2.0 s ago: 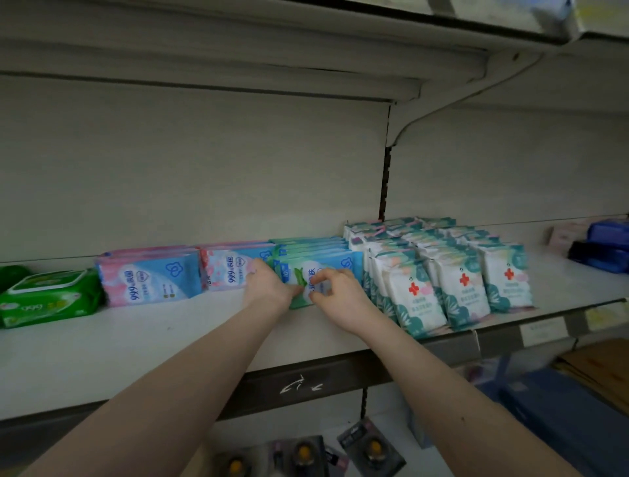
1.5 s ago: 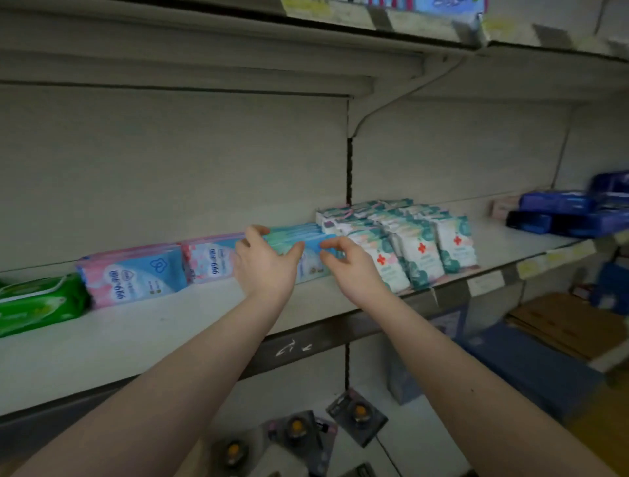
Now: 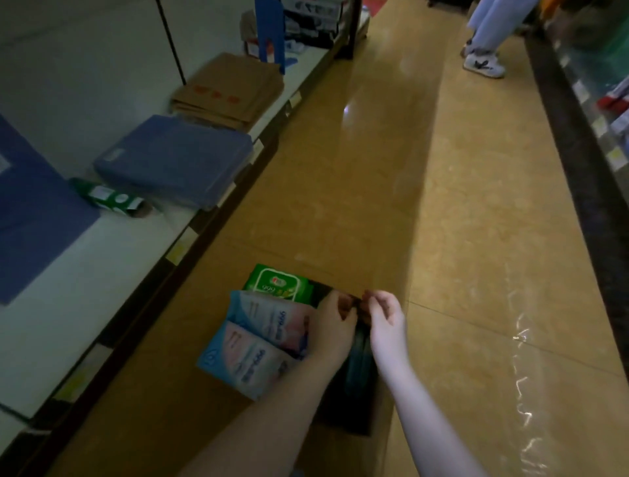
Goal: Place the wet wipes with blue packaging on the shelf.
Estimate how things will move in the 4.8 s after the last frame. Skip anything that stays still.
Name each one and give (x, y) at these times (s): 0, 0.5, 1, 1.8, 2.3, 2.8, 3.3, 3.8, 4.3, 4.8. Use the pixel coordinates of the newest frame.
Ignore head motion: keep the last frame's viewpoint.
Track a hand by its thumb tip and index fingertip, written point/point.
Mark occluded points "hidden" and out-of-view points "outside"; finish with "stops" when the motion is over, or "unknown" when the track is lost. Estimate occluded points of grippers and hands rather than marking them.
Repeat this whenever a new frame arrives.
green and blue wet wipes pack: hidden hidden (344, 334) (303, 280) (287, 276) (301, 274) (23, 218) hidden hidden hidden
green and blue wet wipes pack: hidden hidden hidden hidden (356, 330) (340, 303) (185, 258) hidden hidden hidden
left hand: (351, 308)/(353, 303) (344, 370)/(337, 362) (343, 345)/(338, 340) (291, 312)/(277, 270) (259, 283)/(275, 280) (288, 267)/(335, 275) (1, 198)/(98, 197) unknown
right hand: (370, 296)/(363, 291) (373, 317)/(366, 307) (377, 325)/(371, 314) (347, 349)/(362, 332) (349, 353)/(358, 333) (344, 291)/(350, 264) (260, 228)/(274, 217) outside unknown

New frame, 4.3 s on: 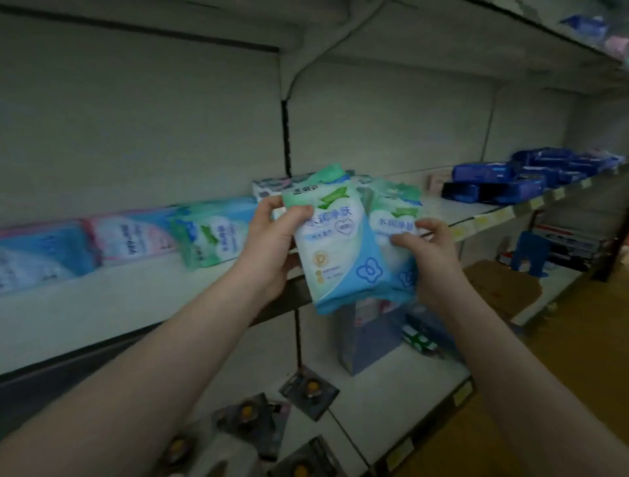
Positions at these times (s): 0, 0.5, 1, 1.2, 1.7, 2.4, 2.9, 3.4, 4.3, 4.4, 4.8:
green and blue wet wipes pack: (337, 239) (171, 226) (168, 236) (169, 241) (207, 252) (239, 242) (236, 246) stops
green and blue wet wipes pack: (393, 241) (215, 199) (213, 228) (214, 231) (204, 217) (204, 217) (204, 217) hidden hidden hidden hidden
left hand: (311, 211)/(298, 206) (158, 210)/(149, 199) (155, 239)/(121, 240) (163, 249)/(129, 239) (186, 257)/(160, 236) (220, 245)/(186, 226) (221, 242)/(173, 221) (396, 236)/(374, 217) outside/(624, 418) outside/(610, 427) outside/(523, 467)
right hand: (390, 238)/(413, 226) (246, 211)/(260, 180) (240, 214)/(210, 212) (243, 216)/(221, 219) (282, 208)/(262, 203) (263, 245)/(262, 224) (265, 243)/(266, 221) (399, 248)/(395, 236) outside outside outside

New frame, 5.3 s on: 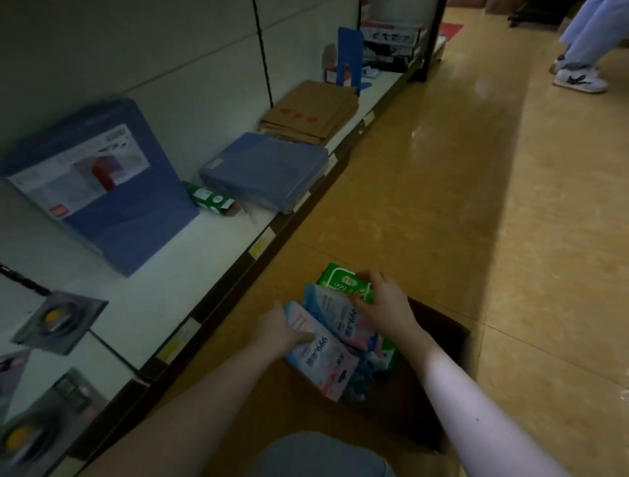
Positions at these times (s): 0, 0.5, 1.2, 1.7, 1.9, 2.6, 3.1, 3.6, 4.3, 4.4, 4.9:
pink and blue wet wipes pack: (319, 350) (299, 315) (250, 290) (41, 164) outside hidden hidden hidden hidden hidden hidden
pink and blue wet wipes pack: (341, 317) (349, 315) (330, 262) (225, 161) (130, 128) hidden hidden hidden hidden hidden hidden
left hand: (313, 335)/(285, 307) (284, 307)/(284, 303) (277, 292)/(286, 272) (131, 160)/(172, 157) outside unknown
right hand: (349, 292)/(356, 272) (346, 330)/(366, 294) (348, 256)/(363, 238) (266, 133)/(254, 150) (177, 100)/(176, 133) unknown

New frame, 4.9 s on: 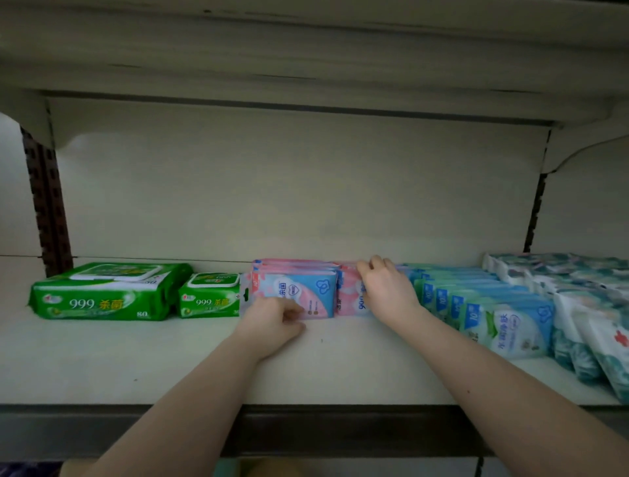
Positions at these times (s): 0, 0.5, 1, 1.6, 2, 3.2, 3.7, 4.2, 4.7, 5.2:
left hand: (300, 322)/(302, 309) (316, 316)/(307, 317) (566, 308)/(545, 303) unknown
right hand: (371, 285)/(362, 264) (409, 291)/(411, 275) outside unknown

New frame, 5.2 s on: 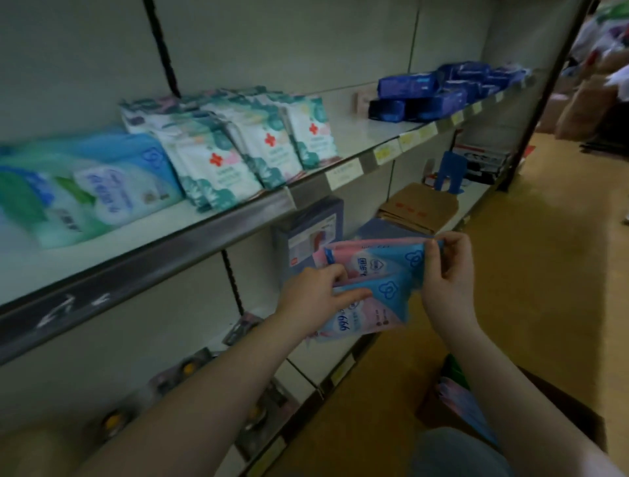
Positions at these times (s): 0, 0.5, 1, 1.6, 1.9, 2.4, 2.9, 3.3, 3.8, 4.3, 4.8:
pink and blue wet wipes pack: (359, 308) (302, 305) outside outside outside outside outside outside outside outside hidden
pink and blue wet wipes pack: (374, 262) (313, 247) (104, 155) outside outside outside outside outside outside outside hidden
left hand: (369, 287)/(342, 288) (317, 272)/(287, 280) (92, 208)/(67, 214) outside outside outside outside outside outside outside (457, 265)/(448, 245)
right hand: (428, 238)/(429, 242) (377, 214)/(379, 216) (244, 106)/(214, 86) outside outside outside outside outside outside (72, 157)/(87, 135) (478, 246)/(465, 236)

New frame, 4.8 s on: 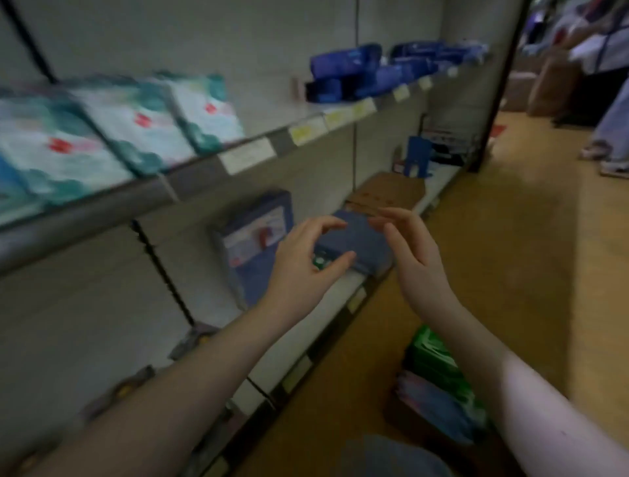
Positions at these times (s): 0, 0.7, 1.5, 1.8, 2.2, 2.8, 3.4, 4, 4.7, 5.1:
pink and blue wet wipes pack: hidden hidden (442, 400) (447, 384) (446, 403) (442, 376) (354, 343) (124, 324) hidden outside
pink and blue wet wipes pack: hidden hidden (472, 349) (477, 335) (469, 312) (465, 310) (378, 257) (160, 200) outside outside
left hand: (358, 247)/(348, 225) (427, 362)/(428, 357) (431, 392)/(429, 386) (437, 368)/(437, 372) (445, 402)/(440, 385) (438, 352)/(443, 351) (374, 310)/(357, 318) (166, 259)/(126, 279) unknown
right hand: (385, 222)/(374, 212) (433, 377)/(430, 369) (487, 339)/(490, 347) (498, 320)/(497, 330) (471, 305)/(484, 301) (469, 303)/(478, 299) (383, 249)/(395, 243) (162, 170)/(178, 164) outside outside

